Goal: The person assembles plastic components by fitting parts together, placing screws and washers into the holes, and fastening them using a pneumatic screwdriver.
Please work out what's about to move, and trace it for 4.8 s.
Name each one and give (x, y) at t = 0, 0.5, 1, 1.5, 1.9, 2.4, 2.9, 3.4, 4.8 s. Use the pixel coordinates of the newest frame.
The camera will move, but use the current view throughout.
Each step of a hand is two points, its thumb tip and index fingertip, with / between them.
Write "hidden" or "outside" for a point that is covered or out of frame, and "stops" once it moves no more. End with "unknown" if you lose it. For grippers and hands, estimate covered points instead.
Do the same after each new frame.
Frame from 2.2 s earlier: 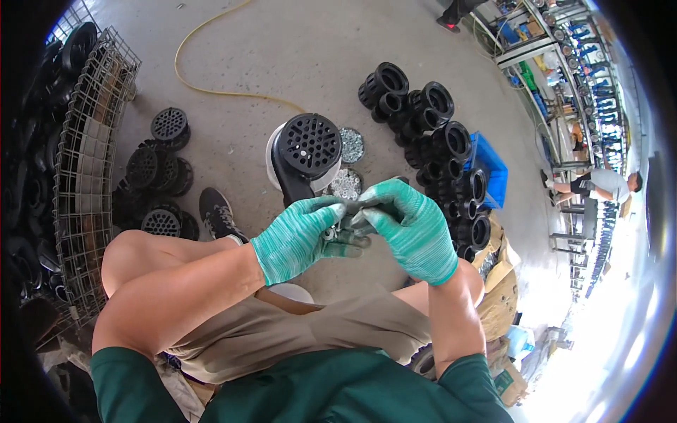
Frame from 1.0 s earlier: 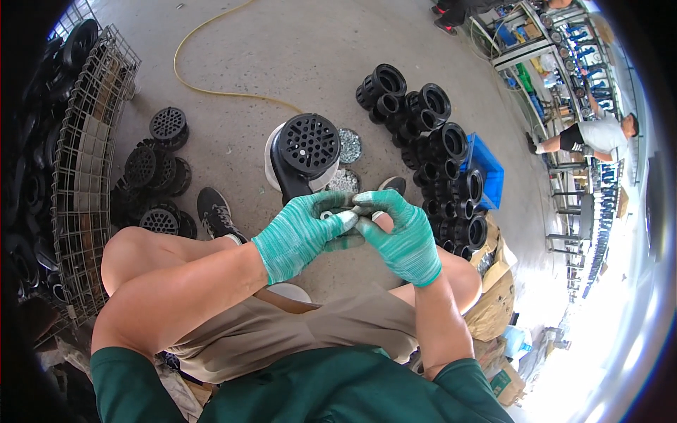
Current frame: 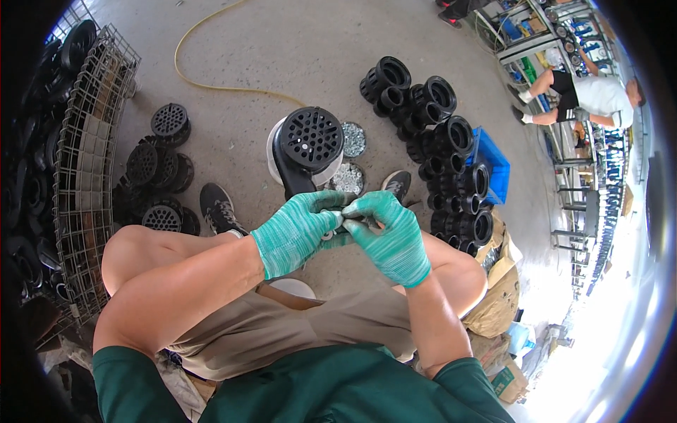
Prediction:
pneumatic screwdriver with air hose: hidden hidden (309, 258) (309, 258) (309, 258) (309, 258) (309, 258) (319, 243) (467, 115)
silver screw with washer: (343, 216) (346, 213) (356, 200) (353, 200) (347, 201) (353, 202) (351, 187) (359, 112) (351, 156)
left hand: (349, 211)/(351, 198) (348, 212)/(356, 198) (352, 207)/(357, 193) (347, 204)/(353, 194) (342, 208)/(345, 200) (347, 211)/(347, 200) (339, 195)/(341, 187) (331, 158)/(332, 157) (334, 182)/(331, 175)
right hand: (350, 227)/(350, 212) (354, 218)/(359, 203) (361, 207)/(364, 195) (359, 204)/(363, 195) (349, 205)/(351, 197) (355, 208)/(354, 197) (355, 197)/(352, 188) (313, 232)/(325, 228) (459, 104)/(456, 82)

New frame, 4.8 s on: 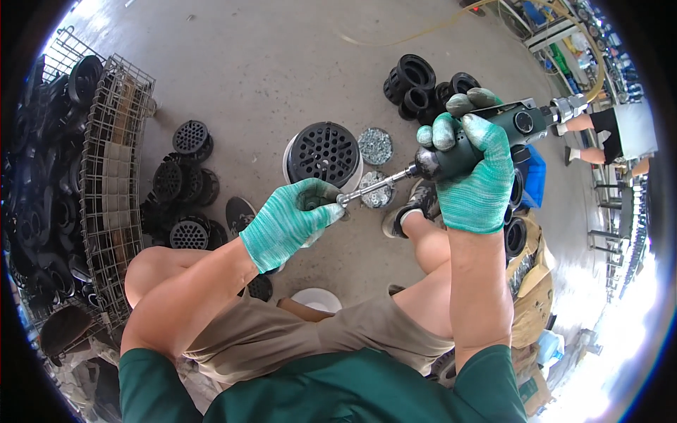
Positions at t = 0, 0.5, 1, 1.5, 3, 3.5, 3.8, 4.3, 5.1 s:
pneumatic screwdriver with air hose: (481, 140) (477, 141) (483, 147) (454, 125) (395, 133) (387, 129) (390, 125) (408, 125) (369, 148)
silver screw with washer: (338, 200) (338, 204) (354, 189) (355, 165) (348, 168) stops
left hand: (342, 208)/(342, 198) (336, 198)/(335, 209) (337, 187)/(342, 198) (345, 168)/(343, 157) (313, 145)/(301, 133) (310, 143)/(299, 135) (306, 142)/(304, 135) (301, 145)/(298, 139) (297, 145)/(303, 143)
right hand: (475, 120)/(472, 90) (469, 122)/(466, 99) (481, 126)/(479, 107) (422, 112)/(430, 96) (355, 147)/(361, 126) (349, 144)/(351, 118) (349, 151)/(349, 119) (362, 147)/(365, 113) (350, 171)/(359, 146)

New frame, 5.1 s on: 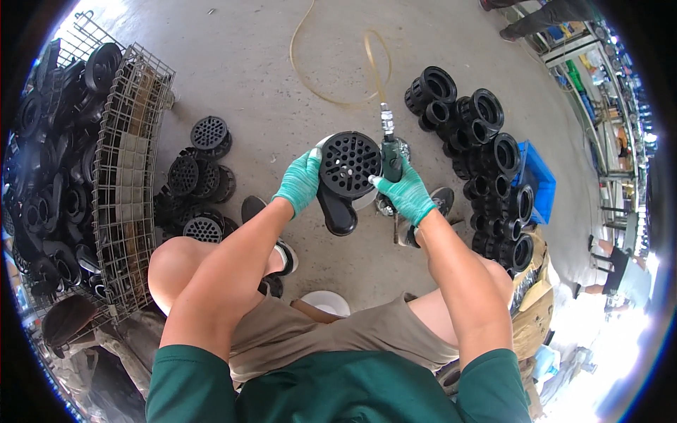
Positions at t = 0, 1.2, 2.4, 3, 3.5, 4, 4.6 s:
pneumatic screwdriver with air hose: (391, 159) (453, 124) (415, 142) (429, 143) (425, 142) (427, 142) (412, 142)
black pump housing with perforated cover: (348, 169) (350, 168) (356, 228) (356, 228) (356, 228) (356, 228) (343, 165)
left hand: (321, 150)/(326, 149) (339, 157)/(330, 145) (437, 167)/(400, 124) (424, 155)/(401, 126) (431, 159)/(396, 121) (437, 163)/(400, 112) (327, 156)/(316, 158)
right hand: (372, 181)/(381, 156) (419, 126)/(434, 107) (379, 147)/(382, 121) (402, 142)/(396, 112) (386, 149)/(391, 114) (398, 141)/(394, 113) (376, 155)/(384, 131)

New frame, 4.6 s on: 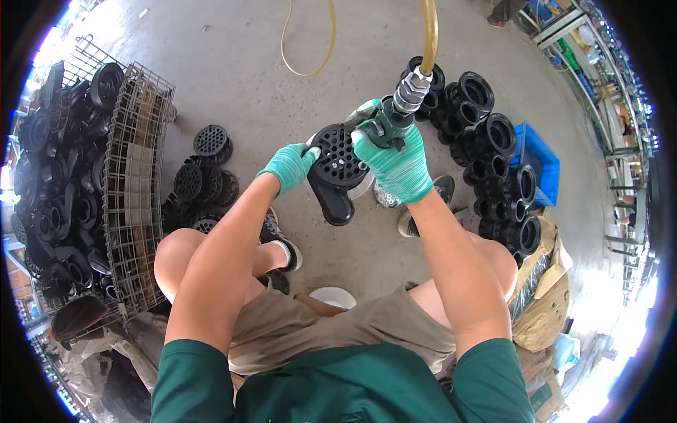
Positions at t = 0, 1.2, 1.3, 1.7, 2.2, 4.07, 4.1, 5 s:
pneumatic screwdriver with air hose: (388, 124) (392, 116) (393, 115) (390, 116) (387, 118) (458, 115) (448, 116) (400, 147)
black pump housing with perforated cover: (337, 161) (373, 171) stops
silver screw with washer: hidden hidden hidden hidden hidden (330, 167) (330, 167) (344, 188)
left hand: (319, 151)/(310, 155) (399, 148)/(389, 90) (403, 149)/(390, 89) (403, 149)/(389, 92) (390, 135)/(380, 95) (322, 164)/(334, 150) (325, 162)/(336, 149) (346, 164)/(357, 155)
right hand: (355, 140)/(359, 116) (352, 139)/(362, 107) (351, 138)/(360, 106) (350, 138)/(358, 110) (352, 140)/(358, 111) (430, 130)/(426, 116) (423, 134)/(418, 120) (379, 171)/(381, 145)

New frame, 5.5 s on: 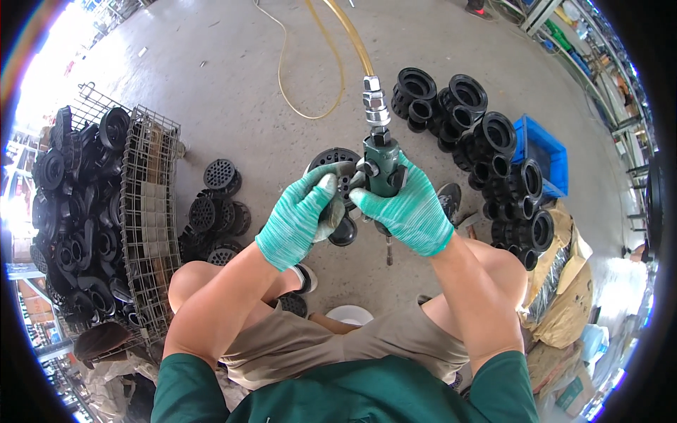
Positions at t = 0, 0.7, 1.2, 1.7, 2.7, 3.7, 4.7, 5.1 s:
pneumatic screwdriver with air hose: (382, 166) (408, 151) (360, 196) (385, 172) (383, 169) (462, 130) (405, 113) (403, 111)
silver screw with washer: (332, 210) (326, 210) hidden hidden (344, 190) (330, 189) (338, 154) (339, 154)
left hand: (334, 179)/(351, 169) (332, 183)/(341, 170) (322, 175)/(328, 163) (333, 182)/(339, 173) (344, 189)/(343, 172) (330, 185)/(339, 184) (331, 160)/(332, 151) (333, 163)/(334, 152)
right hand: (357, 196)/(360, 166) (382, 175)/(388, 152) (345, 215)/(348, 180) (354, 190)/(360, 163) (352, 192)/(360, 161) (455, 103)/(464, 94) (381, 106)/(390, 96) (381, 105)/(388, 93)

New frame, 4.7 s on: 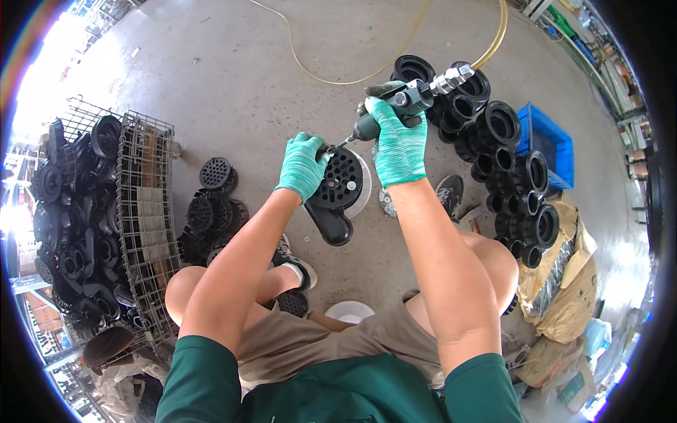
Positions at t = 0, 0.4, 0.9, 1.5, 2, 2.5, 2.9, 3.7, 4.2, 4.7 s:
pneumatic screwdriver with air hose: (398, 108) (395, 105) (340, 92) (330, 96) (324, 96) (394, 99) (433, 180) (461, 185) stops
left hand: (324, 156)/(325, 147) (326, 160)/(327, 148) (337, 167)/(327, 145) (343, 171)/(332, 146) unknown
right hand: (371, 101)/(381, 90) (371, 100)/(378, 87) (311, 107)/(312, 88) (304, 116)/(304, 99) (302, 116)/(299, 100) (366, 107)/(368, 89) (412, 187)/(416, 166) (443, 189)/(446, 171) (439, 191)/(444, 172) (436, 198)/(440, 175)

